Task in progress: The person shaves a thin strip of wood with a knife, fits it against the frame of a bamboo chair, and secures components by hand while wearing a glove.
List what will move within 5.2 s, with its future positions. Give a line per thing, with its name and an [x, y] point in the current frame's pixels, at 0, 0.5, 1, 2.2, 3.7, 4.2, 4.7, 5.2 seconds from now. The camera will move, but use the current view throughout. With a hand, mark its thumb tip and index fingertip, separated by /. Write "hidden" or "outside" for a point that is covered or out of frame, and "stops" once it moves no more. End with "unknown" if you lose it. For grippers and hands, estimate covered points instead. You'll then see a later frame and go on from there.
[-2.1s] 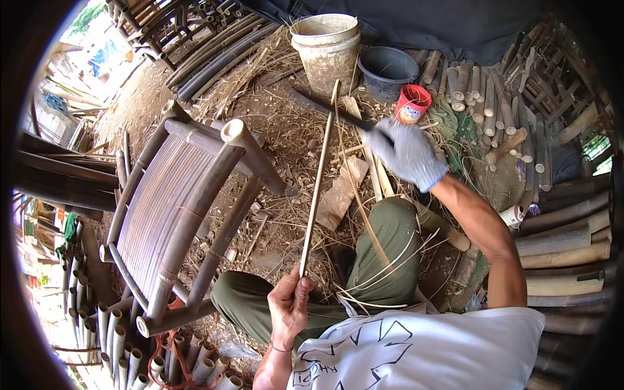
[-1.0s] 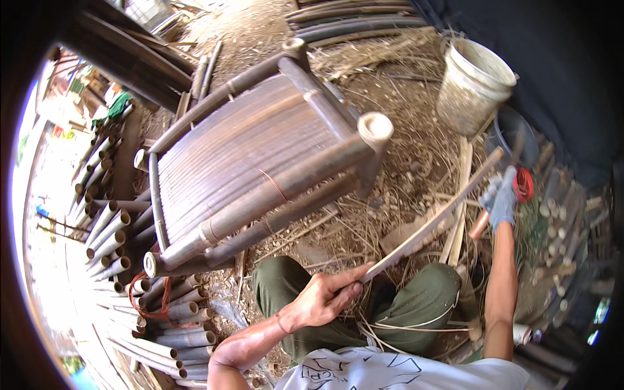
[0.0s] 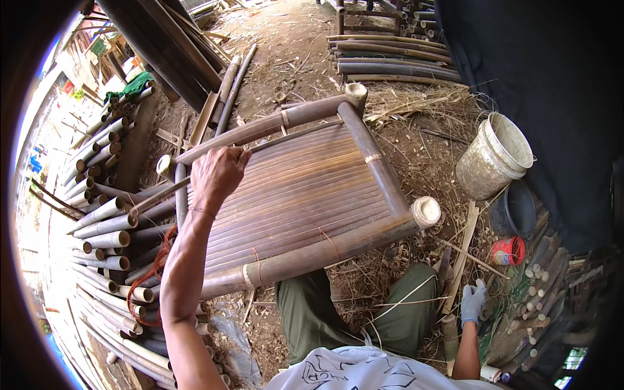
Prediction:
machete knife with wooden handle: [446, 265] [446, 265] [446, 265] [446, 265] [446, 265] [446, 265] [435, 284] [457, 330]
thin bamboo strip: [234, 156] [250, 150] [232, 154] [244, 142] [267, 146] hidden hidden hidden
left hand: [249, 152]/[242, 156] [259, 148]/[255, 139] [192, 182]/[174, 173] [231, 147]/[223, 158] [257, 156]/[247, 146] [269, 154]/[252, 132] [440, 247]/[443, 239] [450, 235]/[450, 235]
right hand: [467, 286]/[477, 279] [379, 163]/[384, 143] [281, 145]/[286, 129] [291, 133]/[300, 122] [304, 130]/[321, 133] [311, 278]/[311, 256] [423, 310]/[432, 309] [426, 348]/[442, 345]

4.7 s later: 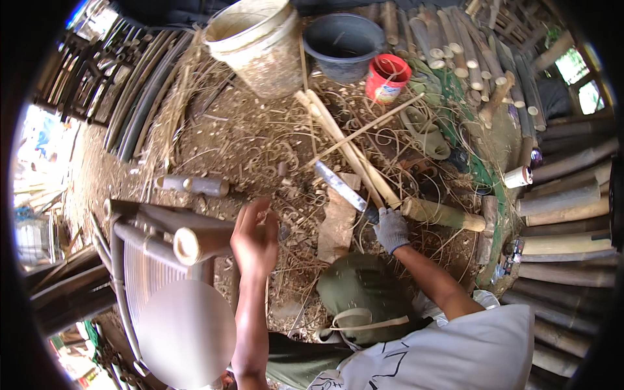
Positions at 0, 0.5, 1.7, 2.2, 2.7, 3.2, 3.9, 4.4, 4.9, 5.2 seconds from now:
machete knife with wooden handle: [353, 198] [423, 210] [331, 227] [339, 230] [331, 229] [357, 230] [375, 223] [350, 232] [346, 228] [333, 231]
thin bamboo strip: [367, 129] [351, 127] [310, 284] [312, 276] [306, 292] [221, 173] [225, 286] [266, 314] [304, 318] [303, 315]
left hand: [271, 215]/[266, 204] [296, 160]/[299, 158] [206, 371]/outside [200, 378]/outside [250, 357]/[240, 335] [302, 214]/[293, 209] [215, 288]/[227, 271] [295, 293]/[296, 285] [321, 307]/[311, 300] [321, 308]/[311, 301]
right hand: [377, 225]/[384, 213] [419, 255]/[430, 234] [357, 239]/[359, 234] [352, 235]/[357, 235] [352, 237]/[354, 236] [370, 243]/[371, 223] [386, 246]/[385, 236] [365, 243]/[368, 237] [360, 236]/[365, 235] [356, 239]/[356, 233]

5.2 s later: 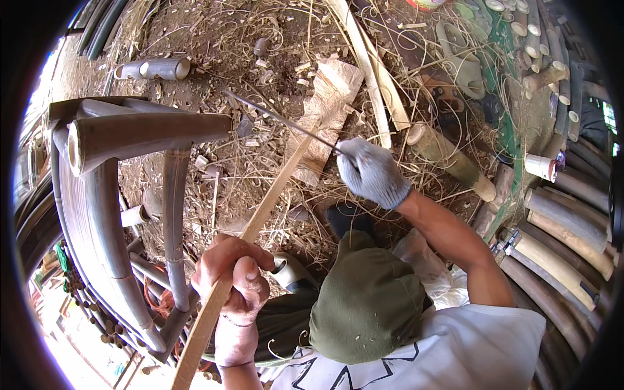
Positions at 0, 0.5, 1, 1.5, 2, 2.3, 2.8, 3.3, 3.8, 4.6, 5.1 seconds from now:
machete knife with wooden handle: [312, 136] [362, 108] [427, 55] [200, 280] outside hidden [229, 279] outside [233, 322] outside [225, 241]
thin bamboo strip: [239, 252] [173, 128] [150, 140] [161, 269] [257, 261] [245, 265] [191, 312] [263, 274] [194, 317] [270, 314] [222, 313]
left hand: [248, 268]/[241, 243] [269, 149]/[256, 119] [202, 202]/[208, 151] [231, 327]/[216, 290] [282, 343]/[272, 330] [279, 356]/[276, 338] [260, 367]/[244, 315] [284, 363]/[275, 335] [223, 362]/[230, 318] [274, 376]/[283, 344] [238, 366]/[253, 314]
right hand: [342, 155]/[344, 147] [370, 150]/[372, 136] [441, 142]/[466, 75] [262, 314]/[309, 255] [345, 125]/[401, 102] outside/[487, 25] [283, 302]/[335, 248] [370, 143]/[389, 108] [290, 343]/[333, 296] [357, 136]/[408, 90] [319, 313]/[387, 235]

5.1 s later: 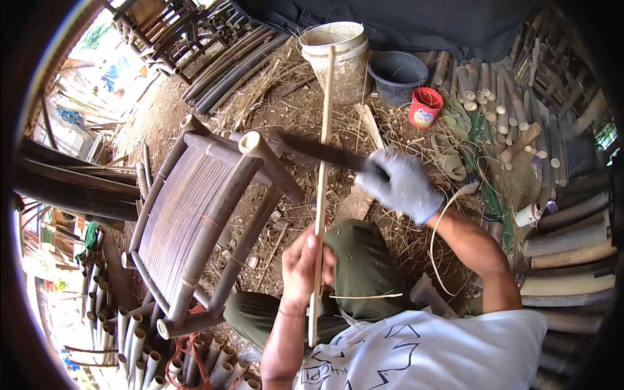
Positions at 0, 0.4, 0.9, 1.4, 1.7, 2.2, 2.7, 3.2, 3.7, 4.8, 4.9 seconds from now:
machete knife with wooden handle: [341, 158] [327, 183] [421, 72] [323, 127] [355, 88] [325, 148] [345, 149] [395, 74] [340, 128] [329, 148] [312, 198]
thin bamboo strip: [322, 195] [329, 198] [322, 228] [255, 244] [329, 219] [315, 191] [322, 208] [306, 196] [328, 177] [302, 196] [306, 180]
left hand: [309, 236]/[323, 223] [326, 237]/[332, 219] [293, 304]/[311, 288] [299, 189]/[283, 185] [315, 254]/[331, 241] [317, 253]/[313, 236] [313, 291]/[309, 274] [299, 271]/[301, 258] [325, 247]/[323, 227] [297, 243]/[307, 224] [297, 224]/[310, 210]
right hand: [359, 177]/[378, 176] [350, 194]/[369, 185] [412, 87]/[412, 110] [306, 143]/[311, 164] [335, 111]/[341, 126] [341, 171]/[363, 166] [371, 134]/[387, 138] [398, 94]/[410, 107] [350, 152]/[371, 154] [346, 169]/[362, 163] [332, 210]/[350, 192]

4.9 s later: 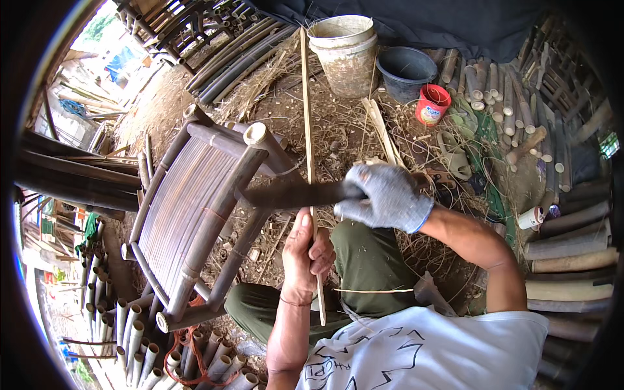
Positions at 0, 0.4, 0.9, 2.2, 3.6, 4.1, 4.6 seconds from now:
machete knife with wooden handle: [317, 194] [353, 105] [315, 202] [332, 133] [342, 204] [379, 175] [371, 173]
thin bamboo strip: [311, 175] [336, 211] [313, 173] [318, 205] [328, 226] [153, 187] [148, 214]
left hand: [301, 220]/[314, 206] [319, 275]/[329, 252] [310, 231]/[324, 226] [322, 223]/[330, 215] [323, 255]/[329, 250] [140, 185]/[139, 187] [145, 206]/[142, 213]
right hand: [337, 207]/[356, 188] [366, 131]/[385, 135] [337, 213]/[359, 194] [342, 156]/[360, 155] [352, 191]/[367, 179] [388, 182]/[399, 171] [421, 193]/[429, 180]

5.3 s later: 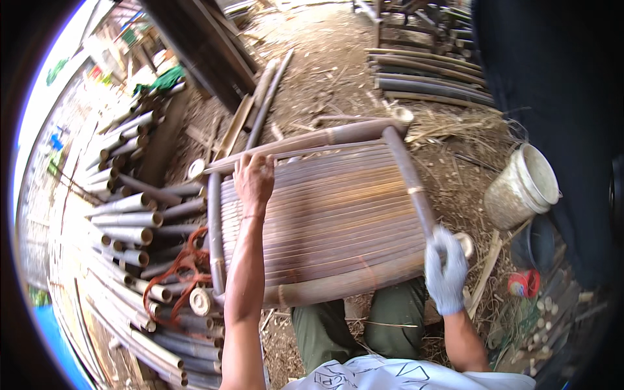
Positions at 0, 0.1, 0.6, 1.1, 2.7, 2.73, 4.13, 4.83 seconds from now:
machete knife with wooden handle: [460, 305] [460, 305] [460, 305] [460, 305] [460, 305] [460, 305] [458, 307] [492, 343]
wide split bamboo piece: [486, 273] [486, 273] hidden hidden [472, 276] [471, 275] [466, 251] [463, 286]
left hand: [273, 157]/[263, 161] [265, 167]/[251, 158] [276, 156]/[258, 156] [281, 161]/[268, 168] [383, 325]/[372, 306] [383, 323]/[376, 310] [513, 280]/[523, 256] [490, 323]/[504, 315]
right hand: [427, 248]/[434, 229] [374, 192]/[382, 170] [333, 149]/[341, 140] [337, 147]/[343, 138] [453, 318]/[456, 320] [452, 317]/[455, 319] [446, 328]/[457, 319] [470, 380]/[480, 366]

